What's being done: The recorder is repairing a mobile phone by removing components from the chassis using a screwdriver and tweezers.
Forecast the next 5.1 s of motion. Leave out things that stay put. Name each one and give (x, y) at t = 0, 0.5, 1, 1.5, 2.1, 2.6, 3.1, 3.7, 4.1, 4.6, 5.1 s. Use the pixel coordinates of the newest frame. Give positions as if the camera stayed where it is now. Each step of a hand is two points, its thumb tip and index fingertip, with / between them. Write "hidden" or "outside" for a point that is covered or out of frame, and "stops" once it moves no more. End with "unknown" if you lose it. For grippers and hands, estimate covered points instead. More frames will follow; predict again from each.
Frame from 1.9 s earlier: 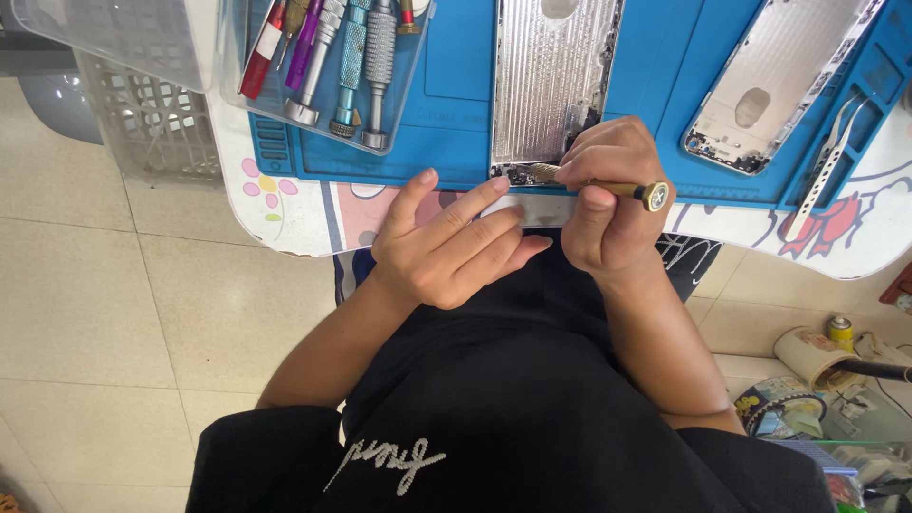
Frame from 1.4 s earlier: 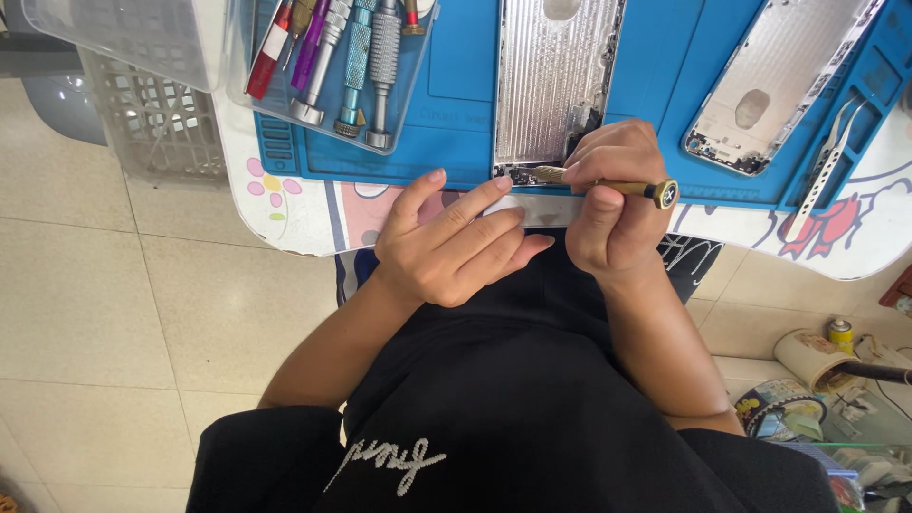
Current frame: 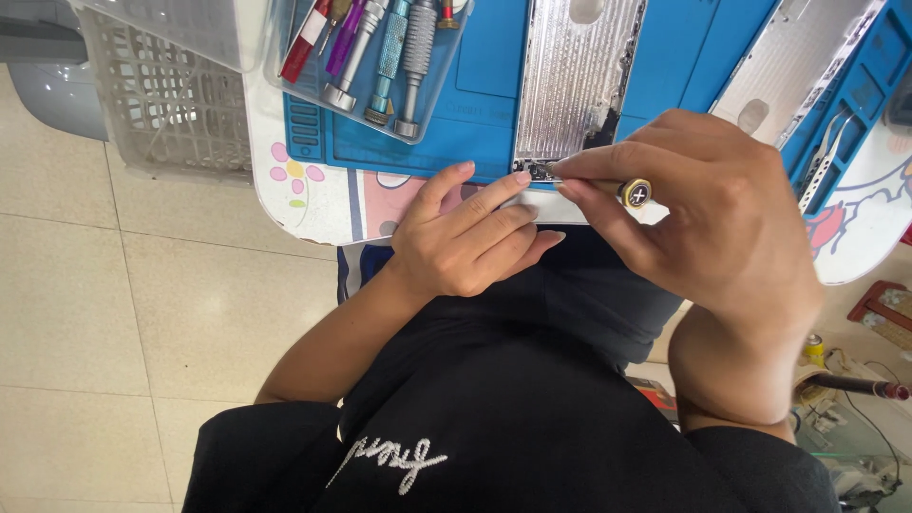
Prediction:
gold precision screwdriver: (598, 184) hidden hidden hidden hidden (696, 161) (727, 149) (723, 141) (725, 145) (743, 146) (738, 145)
left hand: (547, 226)/(522, 226) (546, 223)/(516, 231) (543, 221)/(513, 228) (551, 220)/(516, 231) (550, 218)/(517, 228) (554, 240)/(527, 230) (621, 228)/(627, 149) (645, 163)/(662, 77) (650, 162)/(674, 78) (656, 161)/(672, 77) (604, 175)/(622, 88)
right hand: (563, 186)/(573, 168) (559, 182)/(586, 173) (587, 196)/(555, 146) (565, 201)/(570, 148) (614, 182)/(573, 157) (684, 161)/(749, 133) (706, 142)/(793, 133) (699, 143)/(780, 133) (699, 142)/(776, 127) (722, 150)/(792, 142) (728, 148)/(791, 141)

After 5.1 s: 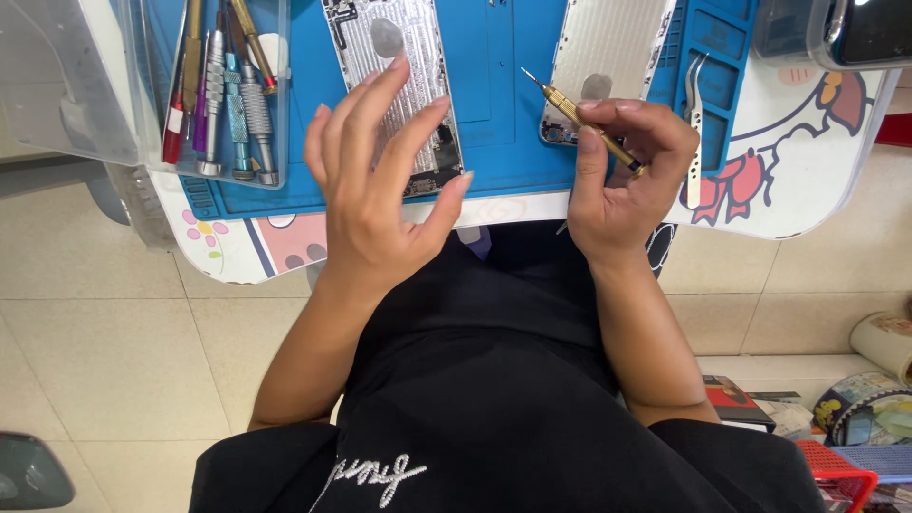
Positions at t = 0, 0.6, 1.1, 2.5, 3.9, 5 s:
gold precision screwdriver: (587, 124) (587, 158) (508, 168) (436, 175) (379, 202) hidden
left hand: (468, 180)/(440, 102) (321, 216)/(355, 224) (310, 213)/(301, 181) (319, 219)/(343, 190) (327, 206)/(336, 183) (330, 220)/(343, 191)
right hand: (586, 128)/(628, 109) (576, 150)/(649, 131) (491, 165)/(549, 128) (426, 187)/(433, 169) (367, 213)/(380, 199) (364, 200)/(377, 186)

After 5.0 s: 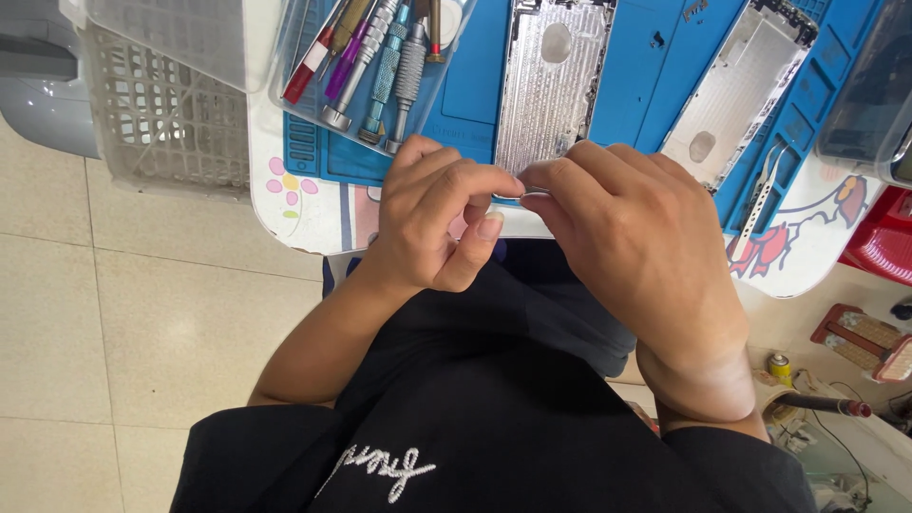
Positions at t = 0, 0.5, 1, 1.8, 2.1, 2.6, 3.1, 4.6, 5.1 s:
gold precision screwdriver: hidden hidden hidden hidden (614, 200) (618, 203) (620, 209) (675, 205) (687, 200)
left hand: (496, 213)/(511, 187) (495, 209)/(507, 186) (496, 210)/(510, 186) (491, 215)/(504, 193) (524, 209)/(520, 193) (559, 217)/(556, 201) (555, 209)/(547, 205) (556, 211)/(557, 216) (643, 133)/(646, 123)
right hand: (531, 200)/(556, 191) (529, 204)/(546, 195) (550, 202)/(542, 192) (556, 203)/(537, 190) (597, 203)/(623, 165) (608, 199)/(645, 179) (611, 203)/(650, 178) (691, 208)/(706, 196) (709, 205)/(720, 193)

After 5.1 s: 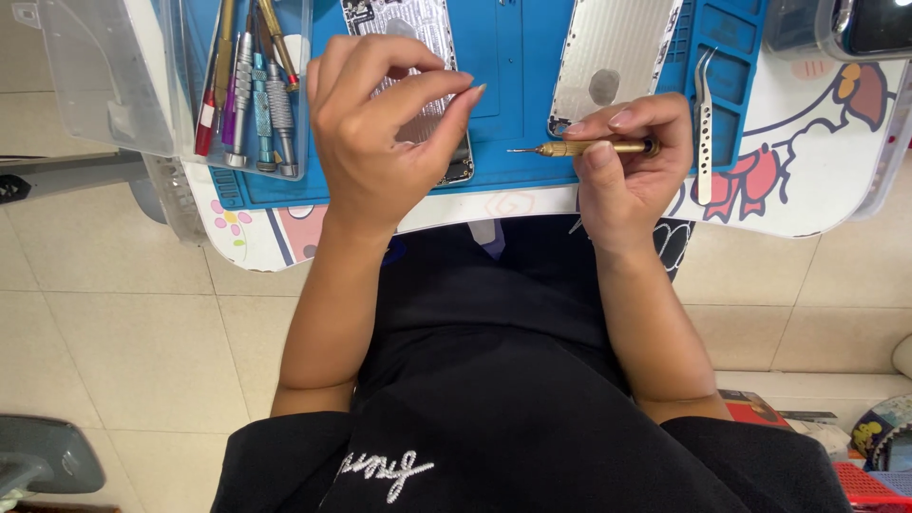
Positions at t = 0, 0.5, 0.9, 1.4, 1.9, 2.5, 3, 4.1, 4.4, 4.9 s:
gold precision screwdriver: (587, 147) (588, 145) (585, 142) (596, 108) (771, 93) (727, 77) (745, 91) stops
curved metal tweezers: (704, 128) (704, 128) (704, 128) (704, 128) (704, 128) (704, 128) (700, 108) (550, 212) (520, 199) (518, 210)
silver phone chassis with black components: (410, 71) (410, 71) (410, 71) (410, 71) (410, 71) (410, 71) (410, 71) (410, 71) (410, 71) (434, 118)
left hand: (477, 94)/(460, 84) (509, 74)/(495, 60) (478, 68)/(479, 41) (493, 115)/(497, 82) (509, 155)/(516, 145) (508, 153)/(514, 143) (508, 153)/(514, 143) (418, 248)/(383, 190) (403, 234)/(334, 153) (386, 250)/(369, 190)
right hand: (594, 146)/(623, 129) (585, 150)/(622, 126) (590, 145)/(621, 130) (607, 124)/(635, 117) (765, 124)/(757, 122) (681, 127)/(714, 105) (680, 120)/(714, 125) (531, 213)/(521, 211) (509, 208)/(494, 152) (508, 218)/(480, 209)

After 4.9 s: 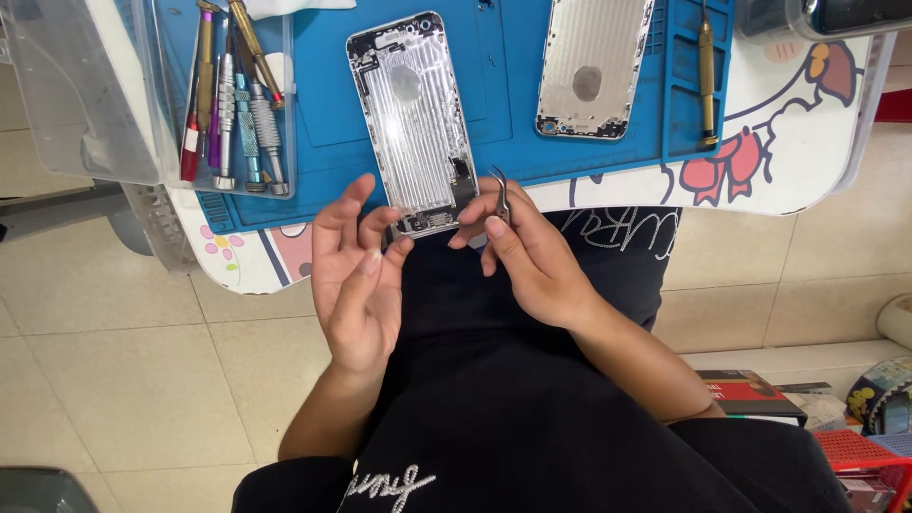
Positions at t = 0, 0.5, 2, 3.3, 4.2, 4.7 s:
curved metal tweezers: (503, 208) (502, 292) (486, 256) hidden hidden (526, 251)
silver phone chassis with black components: (415, 125) (376, 227) (401, 271) (430, 274) (445, 273) (442, 260)
left hand: (376, 256)/(355, 199) (336, 269)/(414, 199) (318, 284)/(477, 266) (338, 286)/(500, 285) (356, 284)/(510, 285) (355, 264)/(505, 268)
right hand: (494, 217)/(466, 210) (494, 298)/(468, 306) (490, 274)/(456, 260) (505, 272)/(470, 250) (507, 279)/(505, 285) (520, 276)/(497, 258)

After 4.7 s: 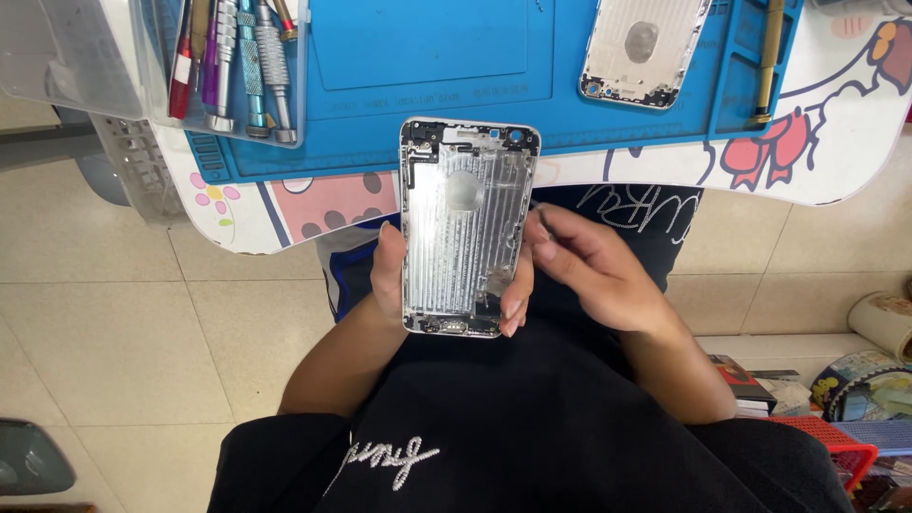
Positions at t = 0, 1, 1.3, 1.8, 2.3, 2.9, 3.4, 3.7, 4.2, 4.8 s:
curved metal tweezers: (547, 227) (495, 300) (498, 301) (494, 304) (496, 304) (491, 303) (496, 301) stops
silver phone chassis with black components: (465, 228) (530, 266) (530, 266) (531, 263) (530, 264) (531, 263) (529, 262) (528, 261) (528, 255) (522, 254)
left hand: (372, 226)/(533, 241) (513, 238)/(542, 303) (512, 238)/(549, 296) (516, 234)/(544, 296) (516, 238)/(535, 300) (516, 235)/(539, 304) (518, 231)/(548, 294) (517, 229)/(544, 296) (509, 224)/(529, 299) (503, 221)/(534, 293)
right hand: (540, 253)/(514, 232) (501, 312)/(497, 286) (503, 308)/(499, 287) (499, 308)/(493, 291) (504, 306)/(498, 290) (501, 309)/(492, 289) (507, 303)/(498, 287) (502, 302)/(494, 285) (512, 298)/(503, 274) (507, 299)/(499, 279)

